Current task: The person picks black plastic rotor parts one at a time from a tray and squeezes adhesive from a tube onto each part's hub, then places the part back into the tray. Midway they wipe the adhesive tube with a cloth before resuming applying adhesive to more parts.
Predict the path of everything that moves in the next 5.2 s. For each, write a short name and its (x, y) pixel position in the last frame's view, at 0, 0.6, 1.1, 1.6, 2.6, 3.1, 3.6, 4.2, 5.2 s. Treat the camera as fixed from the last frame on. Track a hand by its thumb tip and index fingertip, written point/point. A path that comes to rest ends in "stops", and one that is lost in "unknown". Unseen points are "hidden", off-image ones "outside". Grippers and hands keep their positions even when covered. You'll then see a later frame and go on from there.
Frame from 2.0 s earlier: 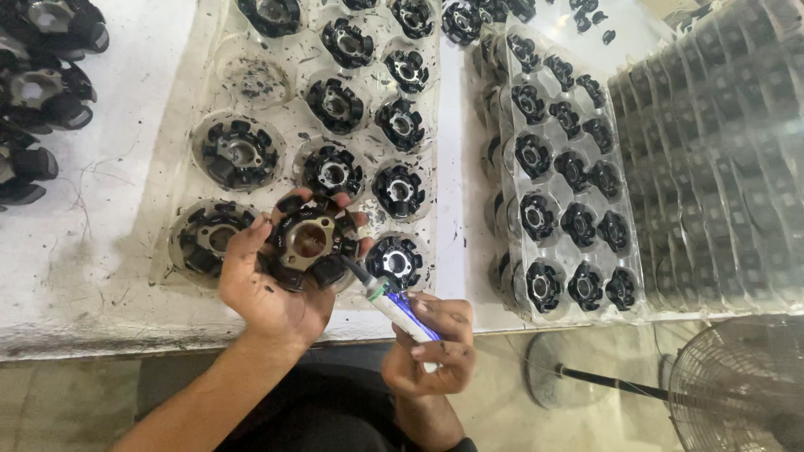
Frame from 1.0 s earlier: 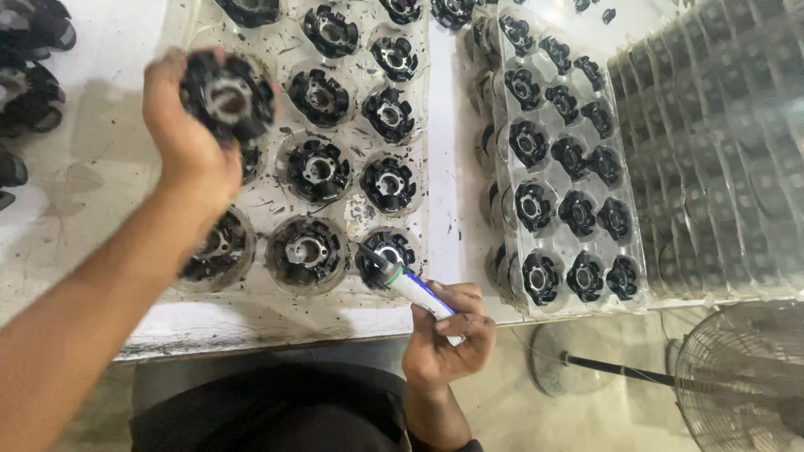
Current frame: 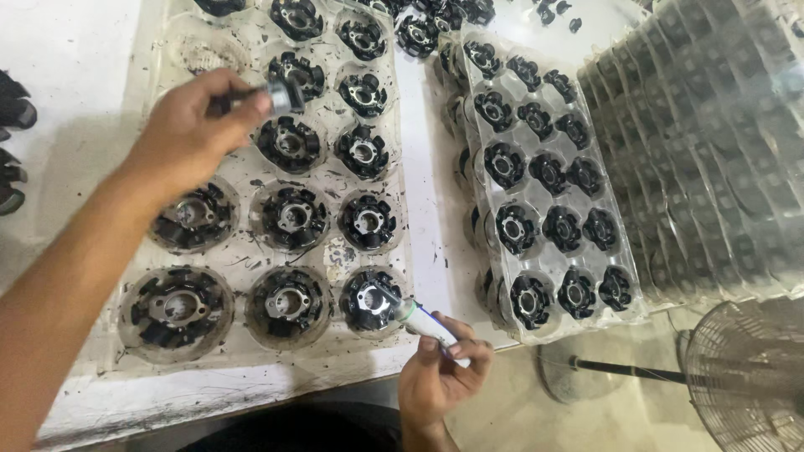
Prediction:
white and blue adhesive tube: (430, 326) (379, 363) (367, 367) (373, 366) (377, 363) (410, 358) (411, 358) (424, 342) (380, 372)
black plastic rotor part: (258, 98) (264, 331) (271, 341) (268, 335) (269, 315) (221, 111) (217, 93) (211, 68) (211, 68)
black plastic rotor part: (289, 143) (289, 143) (289, 143) (289, 143) (289, 143) (289, 143) (289, 143) (302, 174) (291, 335)
left hand: (261, 112)/(252, 119) (238, 320)/(280, 268) (246, 327)/(300, 285) (240, 311)/(292, 275) (226, 292)/(275, 267) (176, 68)/(210, 75) unknown
right hand: (431, 338)/(454, 350) (375, 364)/(411, 388) (373, 365)/(396, 398) (378, 365)/(400, 399) (374, 361)/(404, 398) (402, 361)/(434, 385) (408, 365)/(439, 388) (423, 360)/(450, 363) (389, 371)/(409, 406)

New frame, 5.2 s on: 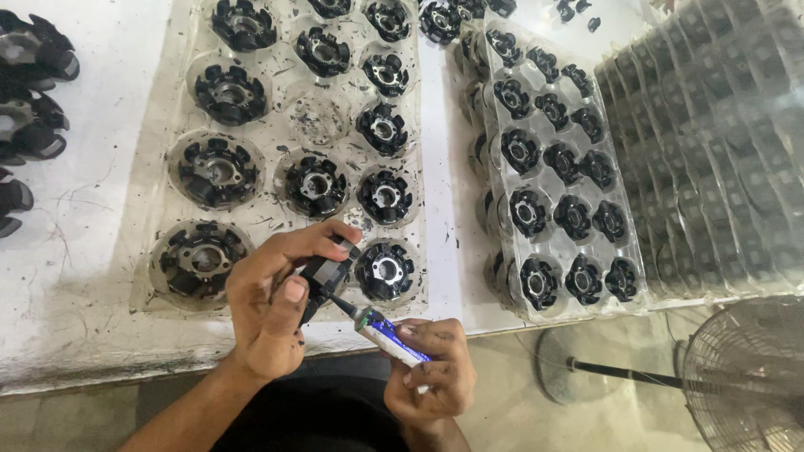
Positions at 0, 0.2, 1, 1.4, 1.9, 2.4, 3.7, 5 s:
white and blue adhesive tube: (391, 339) (393, 336) (393, 339) (397, 337) (397, 336) (420, 328) (409, 336) (412, 345)
black plastic rotor part: (320, 276) (321, 274) (299, 273) (308, 277) (310, 276) (309, 96) (314, 114) (314, 114)
black plastic rotor part: (323, 51) (323, 51) (323, 51) (323, 51) (323, 51) (323, 51) (315, 250) (312, 288)
left hand: (297, 282)/(332, 251) (296, 271)/(334, 249) (248, 257)/(298, 231) (253, 263)/(300, 236) (258, 252)/(310, 236) (290, 57)/(294, 65) (268, 249)/(318, 206) (262, 276)/(305, 241)
right hand: (399, 340)/(418, 371) (397, 339)/(422, 369) (395, 337)/(424, 373) (396, 337)/(426, 371) (392, 335)/(428, 364) (413, 331)/(445, 357) (405, 341)/(438, 363) (405, 347)/(438, 378)

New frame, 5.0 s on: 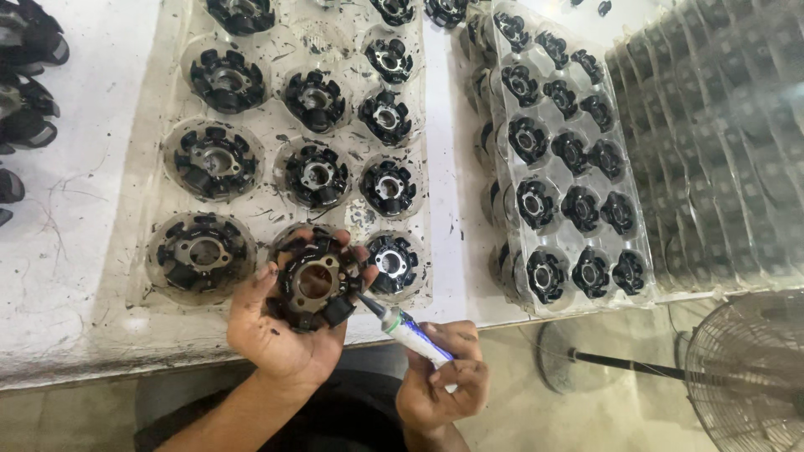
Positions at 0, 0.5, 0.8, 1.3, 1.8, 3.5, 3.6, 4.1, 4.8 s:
white and blue adhesive tube: (416, 339) (406, 344) (404, 344) (399, 343) (387, 344) (457, 306) (450, 301) (458, 300) (415, 334)
black plastic rotor part: (314, 281) (317, 285) (316, 283) (311, 274) (313, 284) hidden (321, 37) stops
black plastic rotor part: (386, 117) (386, 117) (386, 117) (386, 117) (386, 117) (386, 117) (386, 117) (411, 155) (302, 242)
left hand: (262, 269)/(307, 233) (268, 267)/(312, 244) (266, 263)/(314, 242) (296, 296)/(302, 253) (318, 312)/(316, 262) unknown
right hand: (408, 340)/(442, 372) (403, 343)/(439, 377) (404, 340)/(434, 379) (395, 346)/(428, 377) (393, 347)/(412, 382) (471, 315)/(479, 312) (466, 305)/(471, 303) (467, 311)/(478, 306) (403, 341)/(442, 361)

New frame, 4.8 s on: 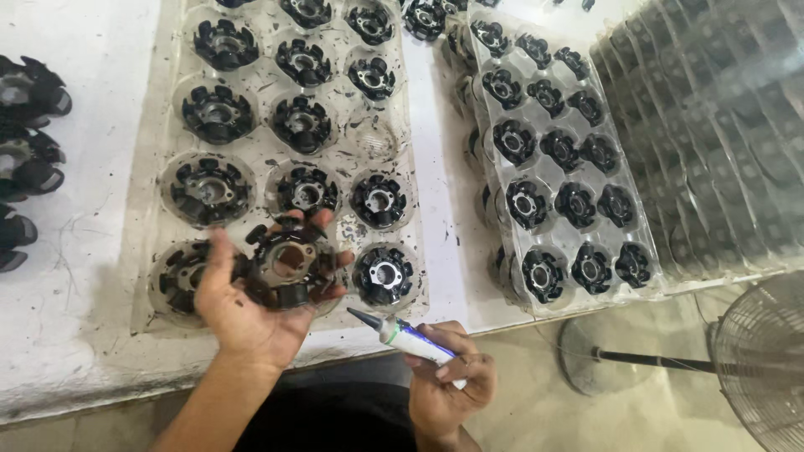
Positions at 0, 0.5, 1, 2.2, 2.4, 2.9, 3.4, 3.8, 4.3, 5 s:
white and blue adhesive tube: (417, 343) (399, 359) (397, 361) (410, 359) (406, 361) (408, 359) (461, 335) (461, 326) (468, 319) (404, 357)
black plastic rotor part: (291, 261) (304, 309) (309, 312) (305, 307) (309, 309) (311, 304) (328, 182) (379, 150) (376, 138) (376, 138)
black plastic rotor part: (372, 78) (372, 78) (372, 78) (372, 78) (372, 78) (372, 78) (372, 78) (372, 78) (404, 88) (313, 286)
left hand: (223, 240)/(298, 208) (265, 315)/(308, 277) (279, 315)/(325, 284) (259, 304)/(296, 261) (265, 304)/(302, 265) (269, 291)/(310, 267) (296, 153)/(320, 155) (368, 120)/(362, 117) (411, 99)/(385, 97) (284, 290)/(314, 253)
right hand: (406, 351)/(445, 368) (392, 361)/(432, 383) (400, 356)/(428, 391) (409, 355)/(442, 389) (410, 357)/(438, 396) (409, 354)/(438, 395) (457, 343)/(489, 365) (462, 337)/(488, 347) (466, 330)/(488, 337) (390, 359)/(429, 381)

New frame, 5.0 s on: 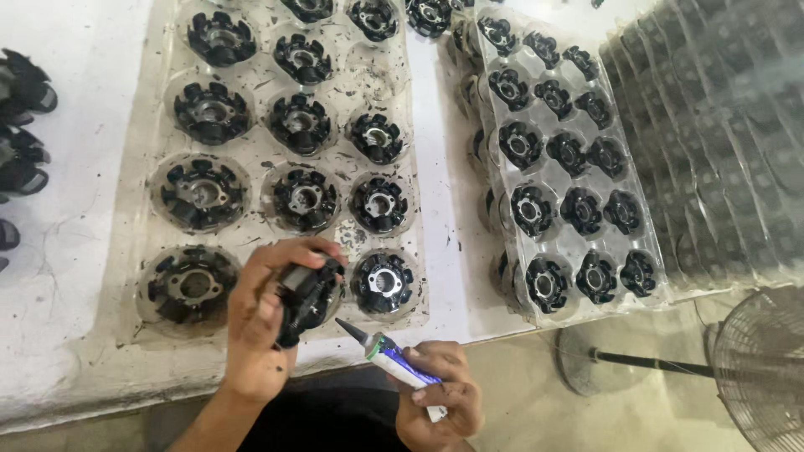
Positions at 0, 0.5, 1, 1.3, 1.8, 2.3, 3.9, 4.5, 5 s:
white and blue adhesive tube: (402, 365) (397, 375) (398, 375) (402, 375) (406, 369) (405, 365) (451, 329) (409, 354) (360, 374)
black plastic rotor part: (308, 299) (319, 312) (314, 315) (313, 313) (316, 308) (318, 306) (373, 74) stops
black plastic rotor part: hidden hidden hidden hidden hidden hidden (248, 2) (42, 195) (196, 335)
left hand: (278, 301)/(311, 260) (304, 323)/(338, 285) (297, 310)/(334, 280) (286, 304)/(326, 274) (272, 293)/(312, 268) (277, 284)/(318, 270) (270, 20)/(255, 33) (102, 207)/(97, 206) (164, 363)/(187, 268)
right hand: (387, 368)/(427, 391) (400, 383)/(418, 406) (401, 380)/(422, 405) (405, 377)/(426, 407) (404, 366)/(426, 397) (405, 362)/(426, 395) (446, 338)/(472, 352) (410, 363)/(443, 374) (351, 374)/(395, 401)

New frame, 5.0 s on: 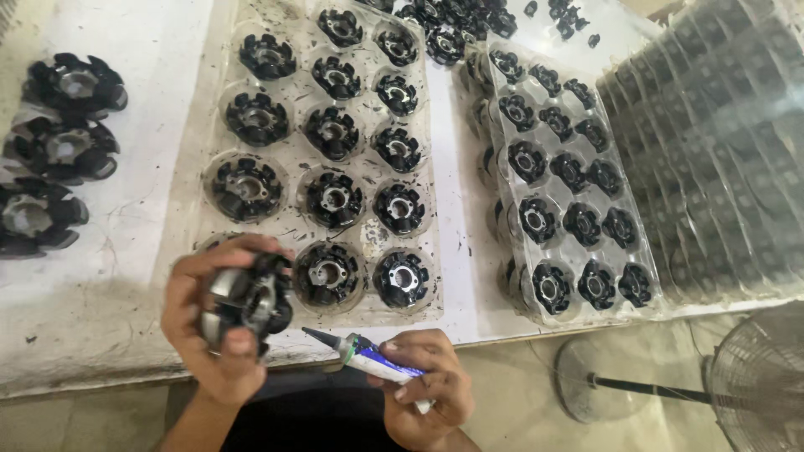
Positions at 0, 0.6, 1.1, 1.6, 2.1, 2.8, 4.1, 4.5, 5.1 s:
white and blue adhesive tube: (379, 362) (392, 372) (398, 374) (408, 363) (402, 366) (402, 351) (454, 352) (449, 338) (420, 360)
black plastic rotor part: (247, 305) (301, 325) (303, 315) (289, 307) (307, 307) (311, 296) hidden hidden (282, 8)
black plastic rotor part: (340, 26) (340, 26) (340, 26) (340, 26) hidden hidden hidden (365, 201) (337, 291)
left hand: (225, 323)/(239, 248) (300, 354)/(319, 290) (301, 339)/(323, 284) (239, 313)/(286, 265) (254, 291)/(307, 268) (263, 270)/(316, 259) unknown
right hand: (370, 362)/(413, 387) (401, 372)/(426, 399) (405, 375)/(433, 401) (405, 363)/(434, 394) (407, 361)/(430, 397) (401, 353)/(434, 382) (450, 352)/(474, 372) (443, 344)/(469, 359) (408, 355)/(443, 385)

